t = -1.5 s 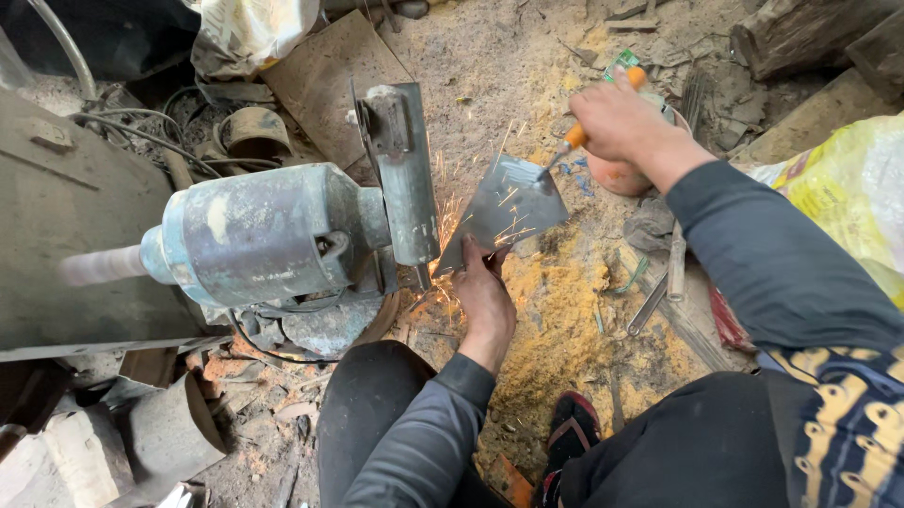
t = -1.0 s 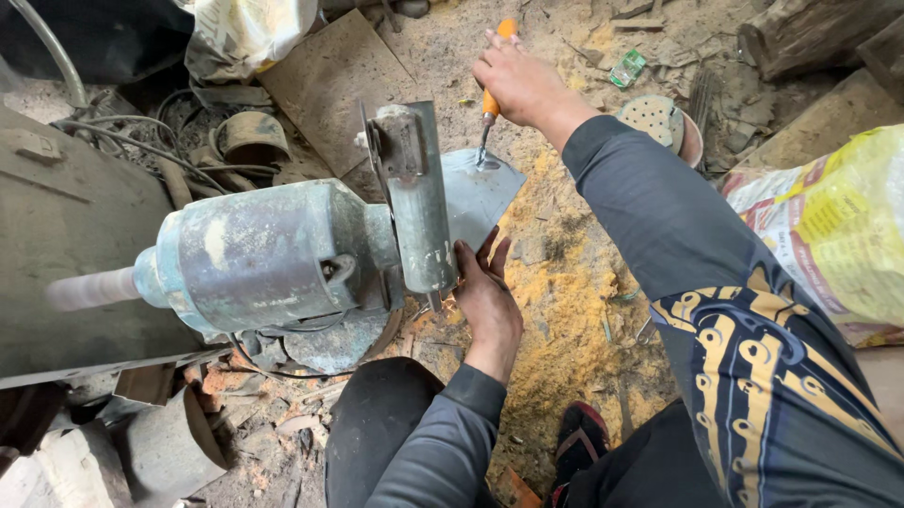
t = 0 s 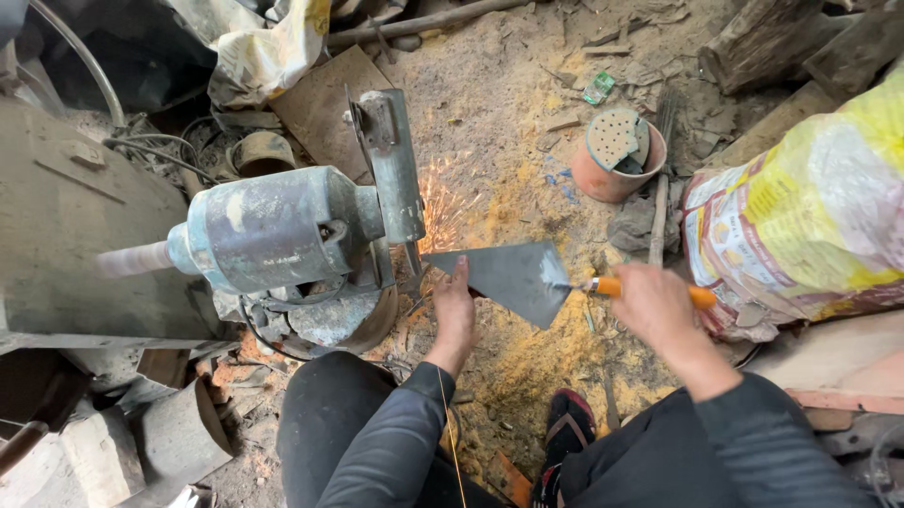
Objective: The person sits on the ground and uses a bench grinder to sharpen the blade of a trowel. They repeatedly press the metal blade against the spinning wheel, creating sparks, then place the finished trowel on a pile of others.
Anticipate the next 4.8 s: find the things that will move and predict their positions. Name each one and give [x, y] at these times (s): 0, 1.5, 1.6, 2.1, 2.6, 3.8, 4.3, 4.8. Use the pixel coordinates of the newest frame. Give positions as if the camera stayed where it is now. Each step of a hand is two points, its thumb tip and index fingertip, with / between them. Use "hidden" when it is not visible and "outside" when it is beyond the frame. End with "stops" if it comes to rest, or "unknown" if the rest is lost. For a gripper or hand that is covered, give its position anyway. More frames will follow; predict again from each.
steel trowel with orange handle: [534, 279] [533, 221] [524, 207] [470, 171] [468, 188] [437, 267] [436, 265] [434, 260]
left hand: [460, 259]/[474, 276] [461, 240]/[479, 247] [460, 233]/[480, 239] [447, 224]/[458, 214] [459, 238]/[469, 230] [455, 337]/[425, 315] [455, 337]/[420, 307] [452, 328]/[420, 300]
right hand: [622, 298]/[619, 285] [604, 203]/[594, 186] [585, 176]/[586, 163] [496, 108]/[486, 101] [485, 126]/[473, 112] [465, 158]/[450, 163] [466, 154]/[456, 139] [462, 145]/[452, 132]

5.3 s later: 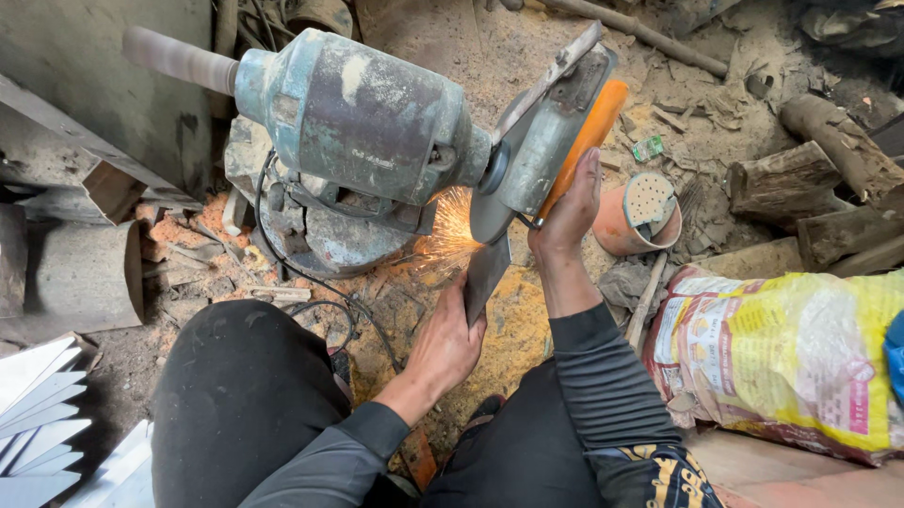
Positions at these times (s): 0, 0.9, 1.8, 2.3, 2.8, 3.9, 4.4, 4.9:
steel trowel with orange handle: [497, 251] [497, 253] [539, 295] [613, 439] [646, 480] outside outside outside
left hand: [479, 319]/[457, 273] [475, 327]/[458, 281] [529, 378]/[471, 305] [546, 492]/[500, 396] [569, 497]/outside outside outside outside
right hand: [599, 162]/[589, 140] [599, 166]/[584, 148] [627, 192]/[588, 184] [755, 296]/[697, 263] [668, 272]/[623, 276] outside outside outside

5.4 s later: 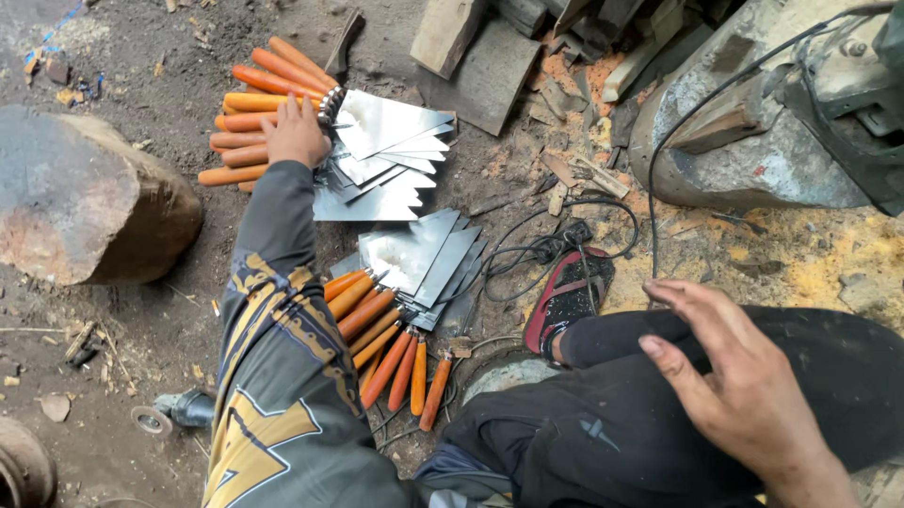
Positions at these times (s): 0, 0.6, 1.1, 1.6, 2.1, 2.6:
steel trowel with orange handle: [356, 119] [368, 114] [438, 207] [658, 107] outside outside
left hand: [322, 134]/[306, 97] [328, 159]/[318, 125] [407, 235]/[389, 213] [569, 211]/[560, 183] outside [847, 368]/[844, 347]
right hand: [644, 348]/[653, 292] [571, 310]/[566, 256] [578, 282]/[584, 235] outside outside outside

